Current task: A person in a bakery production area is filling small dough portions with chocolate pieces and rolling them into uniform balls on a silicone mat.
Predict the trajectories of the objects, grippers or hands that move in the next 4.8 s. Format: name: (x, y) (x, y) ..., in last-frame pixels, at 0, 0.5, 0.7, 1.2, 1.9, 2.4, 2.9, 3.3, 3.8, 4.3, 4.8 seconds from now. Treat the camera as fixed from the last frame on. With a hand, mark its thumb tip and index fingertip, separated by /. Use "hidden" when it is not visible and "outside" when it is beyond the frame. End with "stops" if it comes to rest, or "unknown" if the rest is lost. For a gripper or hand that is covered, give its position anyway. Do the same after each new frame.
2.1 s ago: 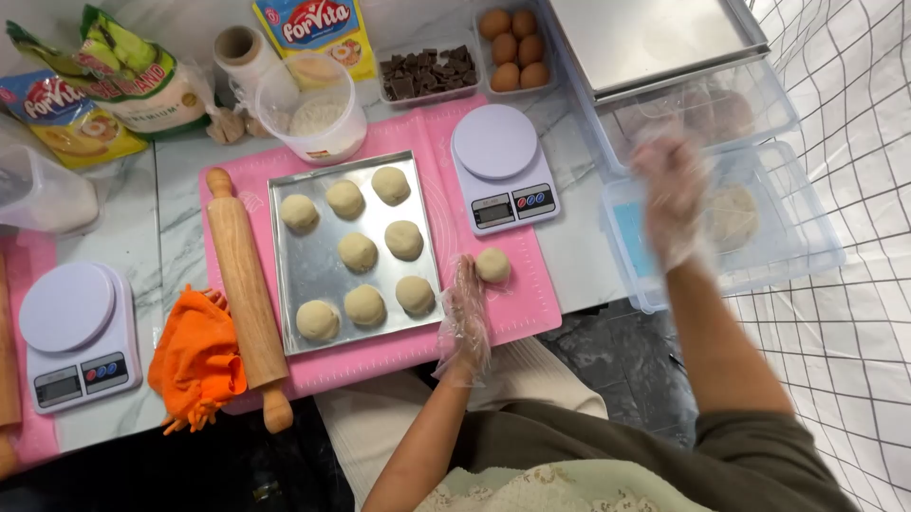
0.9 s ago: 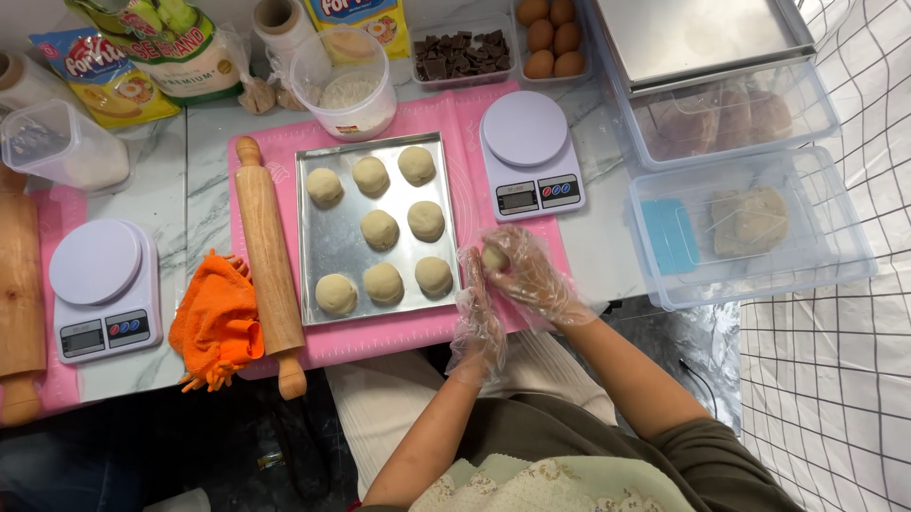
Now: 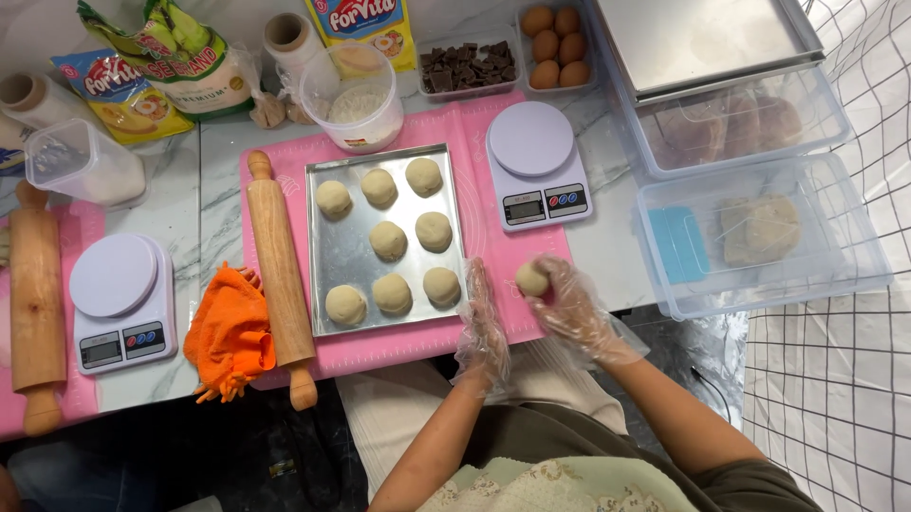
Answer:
round pale dough ball: (532, 279) (534, 282) (528, 262) (522, 261) (519, 259) (518, 253) stops
left hand: (466, 327)/(467, 311) (496, 320)/(503, 289) (490, 291)/(505, 246) (501, 284)/(506, 250) (490, 311)/(490, 260) (457, 313)/(461, 268) (469, 301)/(482, 253) (535, 287)/(498, 254) (530, 288)/(488, 257) (524, 290)/(485, 257) (498, 284)/(487, 255)
right hand: (526, 304)/(534, 265) (556, 278)/(548, 249) (549, 259)/(542, 232) (550, 226)/(531, 207) (547, 247)/(549, 216) (600, 261)/(571, 227) (529, 215)/(507, 211) (558, 224)/(544, 207) (575, 220)/(543, 193) (550, 225)/(531, 210) (497, 265)/(517, 219)

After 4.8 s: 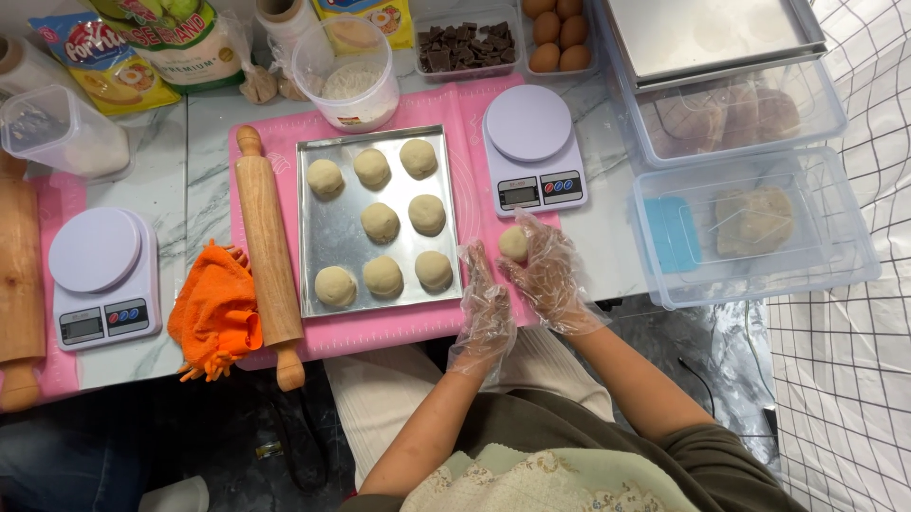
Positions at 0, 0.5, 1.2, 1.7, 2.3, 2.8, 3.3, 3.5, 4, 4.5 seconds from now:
round pale dough ball: (515, 243) (517, 246) (514, 247) (515, 246) (515, 250) (516, 252) (499, 261) (389, 239) (333, 228) (329, 229)
left hand: (495, 277)/(485, 247) (539, 296)/(502, 251) (533, 294)/(484, 252) (499, 274)/(461, 262) (476, 280)/(487, 251) (463, 289)/(476, 250) (487, 264)/(479, 246) (400, 244)/(376, 220) (334, 219)/(322, 214) (345, 238)/(326, 209)
right hand: (494, 258)/(516, 212) (561, 222)/(546, 203) (568, 246)/(563, 215) (504, 249)/(531, 202) (500, 271)/(511, 215) (515, 255)/(531, 211) (541, 235)/(535, 213) (544, 236)/(541, 218) (542, 240)/(539, 226) (536, 245)/(532, 235)

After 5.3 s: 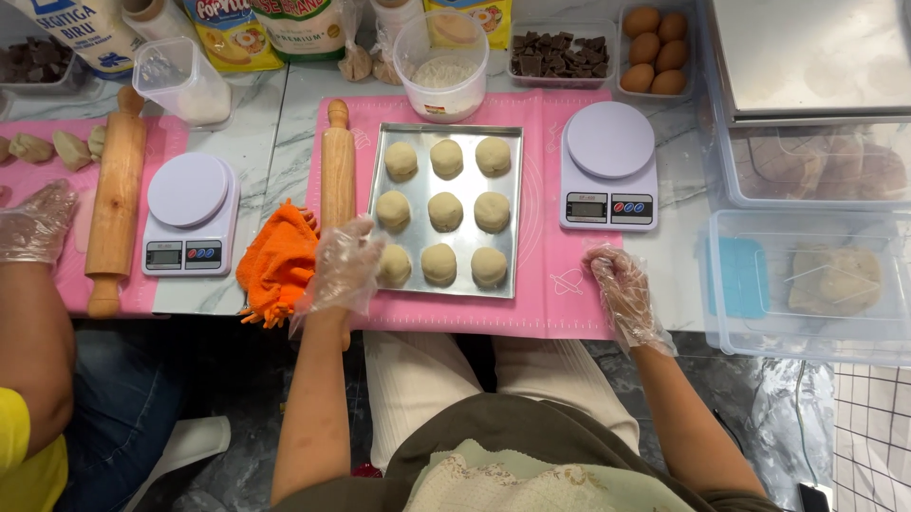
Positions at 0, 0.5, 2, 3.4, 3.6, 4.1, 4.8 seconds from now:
round pale dough ball: (401, 161) (401, 161) (401, 161) (400, 159) (400, 155) (396, 151) (564, 262)
left hand: (395, 247)/(373, 225) (411, 267)/(393, 244) (456, 282)/(450, 241) (401, 174)/(392, 162) (415, 168)/(400, 140) (414, 160)/(400, 137) (568, 283)/(549, 239)
right hand: (586, 257)/(580, 254) (584, 257)/(577, 253) (580, 253)/(575, 247) (579, 255)/(576, 248) (576, 255)/(574, 248) (578, 253)/(575, 246) (566, 272)/(577, 243)

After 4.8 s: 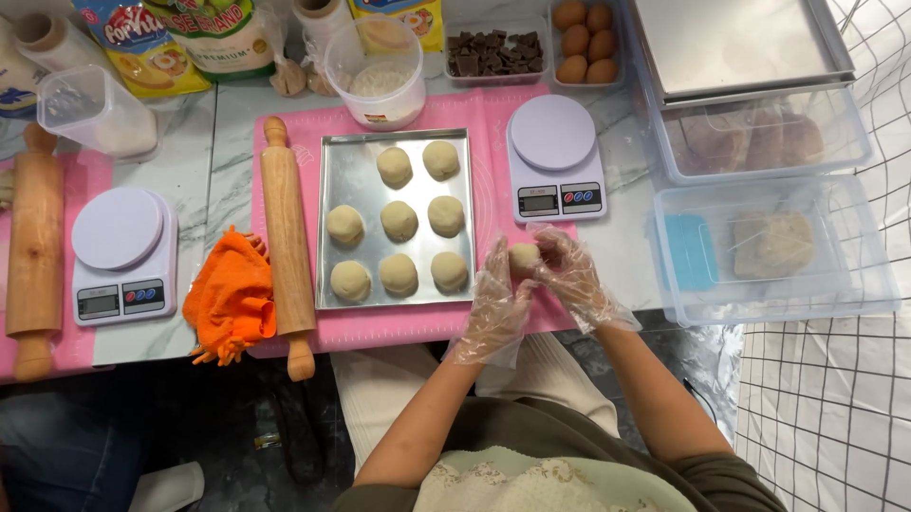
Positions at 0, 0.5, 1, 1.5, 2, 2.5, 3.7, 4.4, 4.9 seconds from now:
left hand: (530, 279)/(506, 238) (510, 291)/(488, 251) (505, 300)/(493, 253) (502, 308)/(491, 256) (501, 306)/(495, 256) (500, 309)/(489, 256) (480, 302)/(477, 272) (496, 304)/(522, 251) (486, 281)/(511, 236)
right hand: (528, 268)/(535, 239) (505, 282)/(501, 251) (498, 281)/(502, 258) (523, 280)/(532, 255) (518, 290)/(527, 261) (564, 236)/(542, 231) (515, 287)/(523, 246) (585, 237)/(537, 221) (544, 263)/(543, 234)

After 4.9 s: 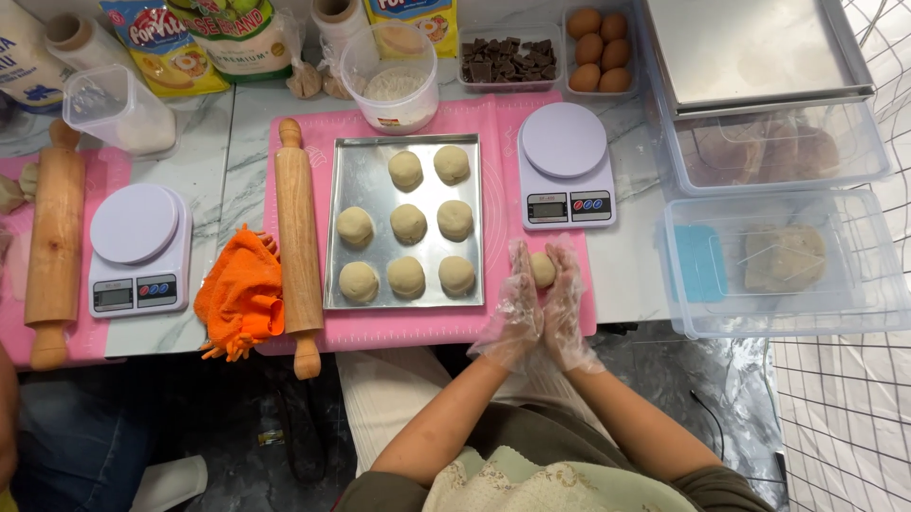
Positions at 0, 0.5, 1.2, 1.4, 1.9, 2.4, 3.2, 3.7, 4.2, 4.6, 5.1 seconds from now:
round pale dough ball: (541, 270) (534, 264) (548, 269) (540, 264) (519, 253) (534, 271) (535, 251) (534, 264) stops
left hand: (493, 284)/(520, 240) (480, 287)/(490, 278) (476, 327)/(500, 292) (476, 323)/(500, 293) (466, 292)/(495, 268) (474, 276)/(492, 250) (464, 324)/(495, 285) (484, 317)/(512, 278) (490, 293)/(513, 259) (477, 298)/(496, 273) (489, 313)/(499, 298)
right hand: (552, 268)/(552, 239) (574, 257)/(572, 236) (532, 272)/(544, 251) (527, 275)/(532, 261) (509, 267)/(517, 235) (518, 285)/(528, 264) (564, 248)/(549, 233) (563, 260)/(555, 245) (570, 249)/(548, 235) (546, 238)/(528, 226) (525, 250)/(523, 248)

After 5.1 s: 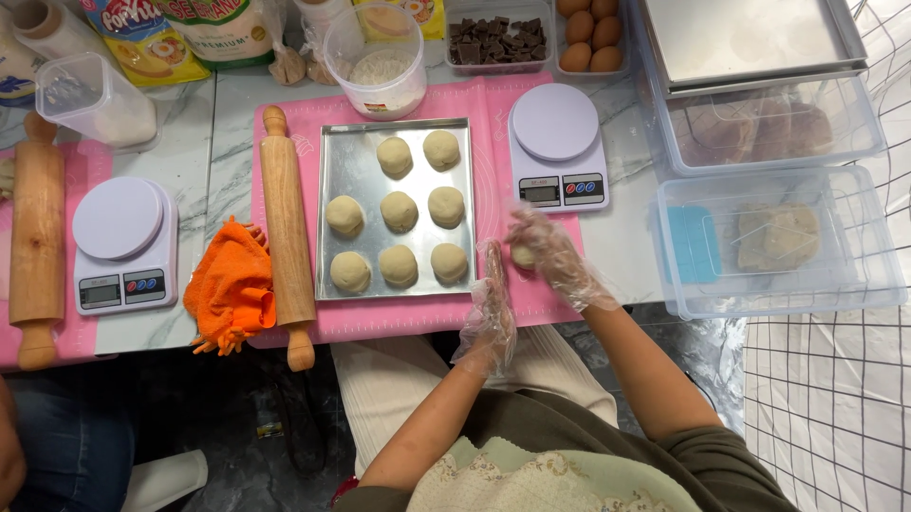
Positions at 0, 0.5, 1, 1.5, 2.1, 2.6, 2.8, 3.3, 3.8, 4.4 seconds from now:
left hand: (483, 304)/(493, 288) (493, 265)/(503, 240) (477, 309)/(489, 282) (465, 279)/(491, 236) (444, 242)/(484, 195) (483, 266)/(501, 190) (458, 260)/(479, 187) (447, 262)/(476, 197) (410, 248)/(463, 194) (392, 248)/(444, 181)
right hand: (518, 239)/(516, 237) (578, 227)/(555, 200) (599, 231)/(577, 214) (570, 233)/(569, 214) (515, 265)/(522, 254) (520, 264)/(524, 256) (525, 254)/(519, 247) (548, 236)/(544, 231) (507, 285)/(498, 279) (524, 299)/(513, 254)

